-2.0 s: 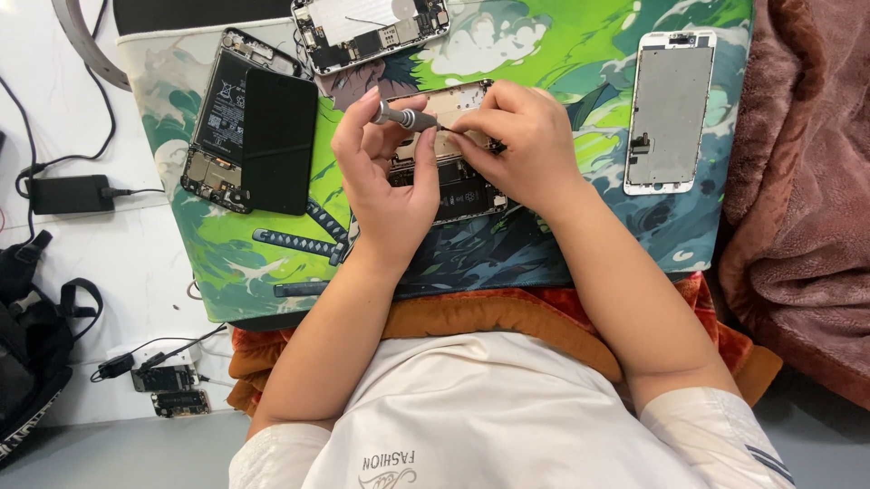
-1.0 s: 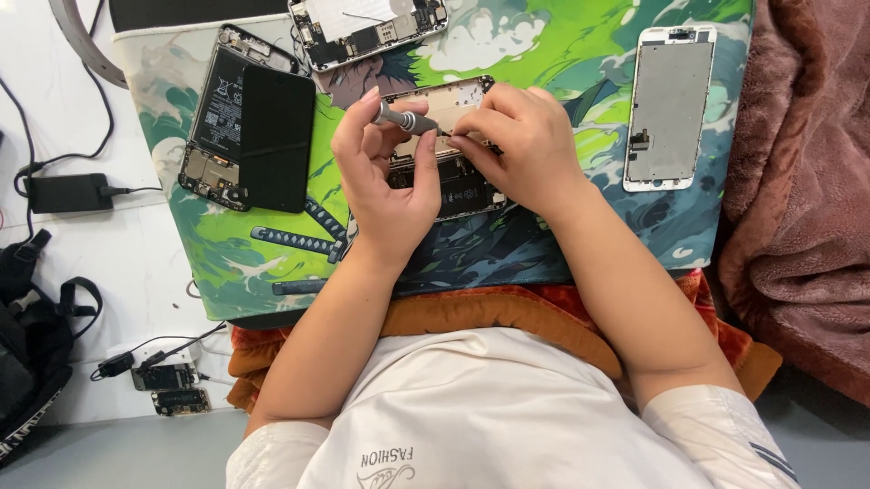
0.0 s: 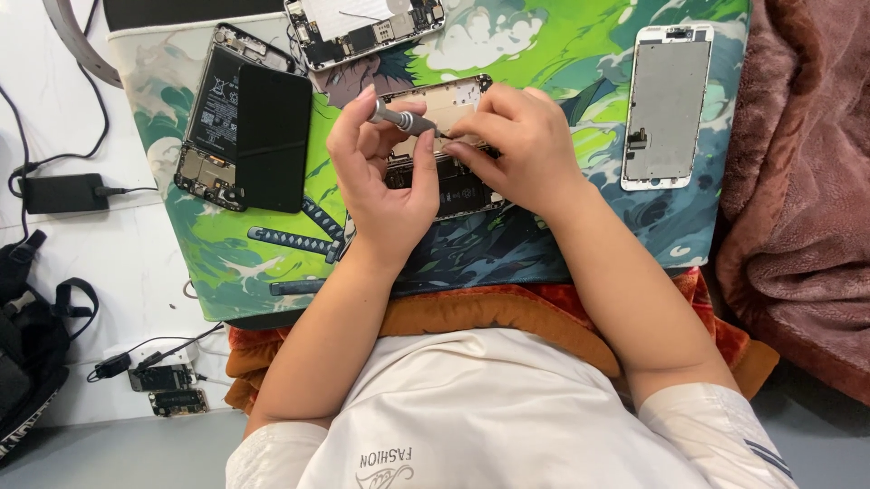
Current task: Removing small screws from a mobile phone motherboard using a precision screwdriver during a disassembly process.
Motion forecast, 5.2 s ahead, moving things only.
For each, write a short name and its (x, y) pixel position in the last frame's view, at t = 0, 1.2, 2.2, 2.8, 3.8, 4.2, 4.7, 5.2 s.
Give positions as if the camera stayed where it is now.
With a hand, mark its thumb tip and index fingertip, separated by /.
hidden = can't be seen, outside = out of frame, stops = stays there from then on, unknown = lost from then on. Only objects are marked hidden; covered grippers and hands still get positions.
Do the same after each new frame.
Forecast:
gray precision screwdriver: (406, 121) (489, 175) hidden hidden (414, 122) (412, 126) (443, 141) (446, 150)
left hand: (428, 138)/(376, 99) (493, 191)/(487, 162) (532, 224)/(530, 227) (500, 216)/(522, 221) (430, 137)/(398, 100) (433, 143)/(384, 104) (448, 151)/(433, 127) (455, 162)/(478, 150)
right hand: (446, 139)/(456, 133) (477, 152)/(506, 142) (475, 154)/(504, 143) (489, 140)/(506, 144) (481, 135)/(489, 135) (446, 148)/(451, 136) (455, 145)/(459, 147) (462, 148)/(478, 154)

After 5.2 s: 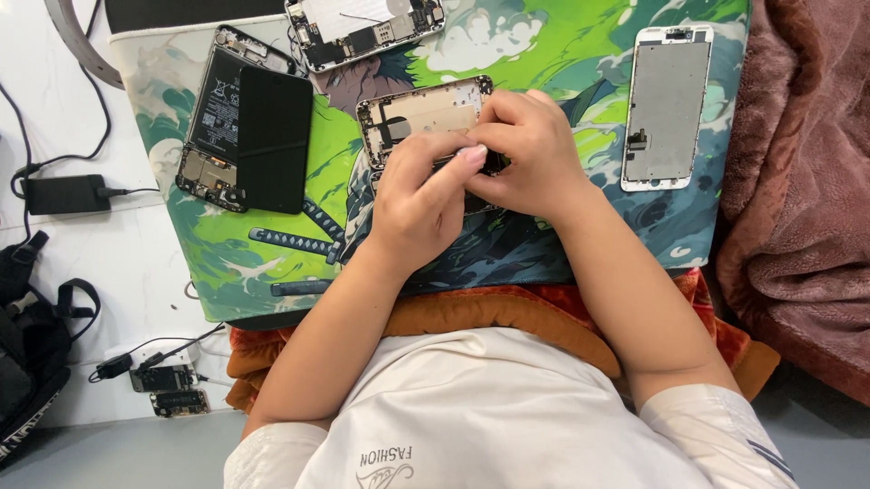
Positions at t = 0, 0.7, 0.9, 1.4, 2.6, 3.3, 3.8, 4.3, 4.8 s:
gray precision screwdriver: (446, 152) (451, 164) (481, 185) (492, 189) hidden (401, 117) (411, 121) (420, 125) (423, 129)
left hand: (455, 164)/(477, 152) (465, 179)/(434, 145) (488, 200)/(484, 173) (495, 200)/(499, 170) (515, 234)/(534, 232) (417, 133)/(376, 98) (428, 136)/(389, 102) (437, 141)/(396, 107) (437, 141)/(391, 103)
right hand: (462, 149)/(477, 156) (475, 161)/(507, 148) (479, 155)/(505, 148) (482, 150)/(506, 148) (492, 148)/(505, 151) (485, 135)/(504, 140) (481, 133)/(487, 133) (454, 145)/(462, 138) (463, 140)/(462, 143)

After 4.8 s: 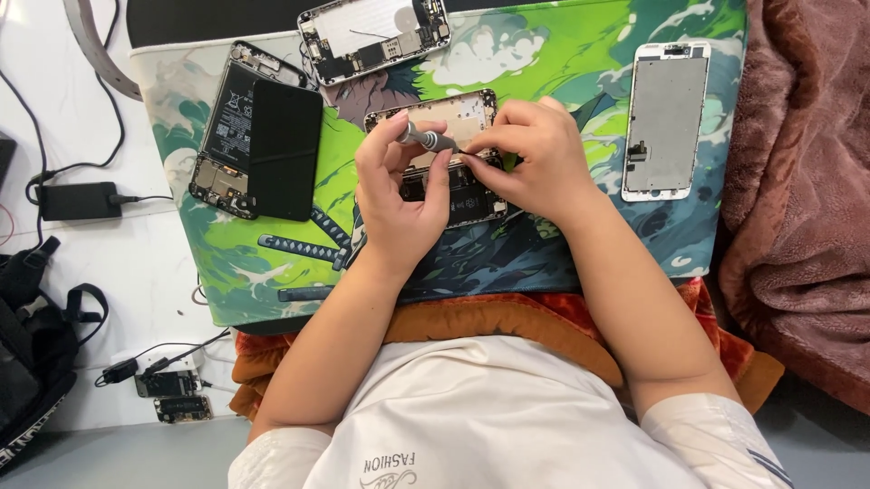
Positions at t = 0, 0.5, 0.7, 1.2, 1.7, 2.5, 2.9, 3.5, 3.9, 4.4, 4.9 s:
gray precision screwdriver: (430, 140) (409, 132) (383, 126) (402, 173) (412, 167) hidden hidden hidden (402, 133) (404, 135) (410, 142)
left hand: (443, 151)/(398, 115) (427, 143)/(376, 114) (400, 137)/(337, 107) (415, 185)/(384, 167) (424, 177)/(400, 155) (424, 174)/(435, 180) (419, 174)/(440, 185) (442, 179)/(436, 169) (420, 146)/(386, 124) (420, 145)/(393, 130) (428, 154)/(386, 142)
right hand: (467, 151)/(467, 154) (464, 155)/(470, 140) (480, 143)/(488, 135) (482, 165)/(514, 156) (481, 168)/(513, 158) (480, 165)/(512, 157) (479, 167)/(509, 156) (480, 165)/(510, 156) (479, 151)/(509, 151) (458, 152)/(466, 143) (452, 139)/(458, 140)

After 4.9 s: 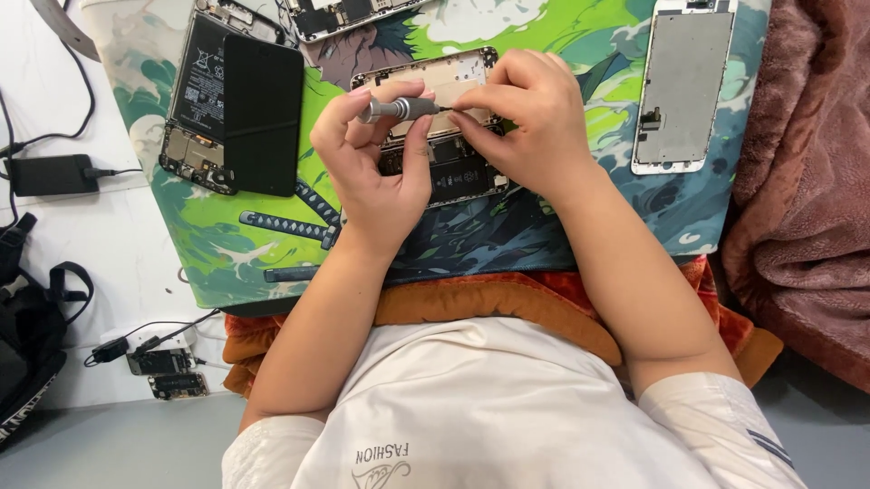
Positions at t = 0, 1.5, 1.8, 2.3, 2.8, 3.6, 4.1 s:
gray precision screwdriver: (404, 107) (412, 119) (376, 101) (385, 101) (385, 103) (472, 154) (497, 159)
left hand: (424, 122)/(376, 107) (433, 135)/(393, 114) (398, 114)/(330, 81) (409, 115)/(340, 80) (407, 115)/(342, 81) (477, 168)/(465, 144) (500, 173)/(500, 147)
right hand: (450, 105)/(456, 106) (447, 120)/(457, 120) (455, 123)/(467, 103) (448, 118)/(454, 119) (452, 123)/(459, 115) (484, 128)/(509, 119) (484, 125)/(511, 119)

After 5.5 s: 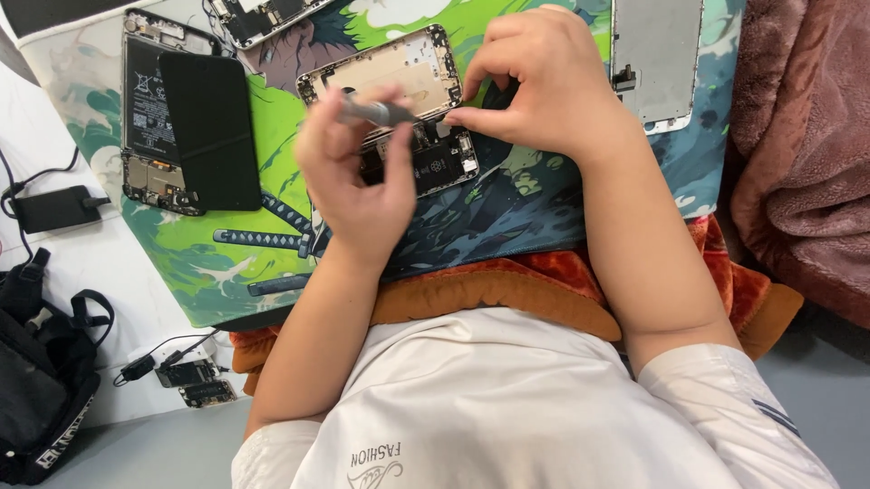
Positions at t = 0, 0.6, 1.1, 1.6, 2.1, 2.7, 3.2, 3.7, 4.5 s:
gray precision screwdriver: (381, 113) (345, 89) (352, 96) (356, 99) (366, 113) (428, 139) hidden hidden (441, 144)
left hand: (404, 121)/(343, 93) (375, 104)/(305, 69) (384, 112)/(306, 77) (387, 115)/(313, 81) (393, 128)/(327, 98) (442, 153)/(416, 119) (471, 161)/(490, 168) (469, 161)/(482, 183) (454, 157)/(433, 127)
right hand: (439, 118)/(471, 101) (435, 100)/(448, 92) (416, 105)/(426, 99) (418, 108)/(429, 102) (450, 88)/(462, 79) (443, 124)/(480, 108) (447, 112)/(480, 109) (438, 116)/(477, 107) (446, 113)/(477, 107)

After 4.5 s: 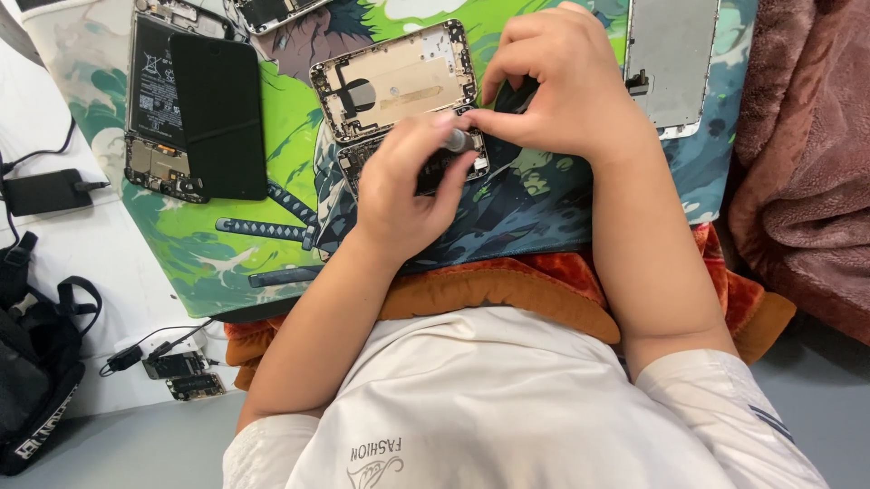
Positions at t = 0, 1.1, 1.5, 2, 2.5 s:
gray precision screwdriver: (458, 140) hidden hidden hidden (292, 108)
left hand: (469, 153)/(452, 122) (489, 173)/(506, 164) (491, 165)/(506, 162) (484, 169)/(504, 163) (312, 110)/(217, 82)

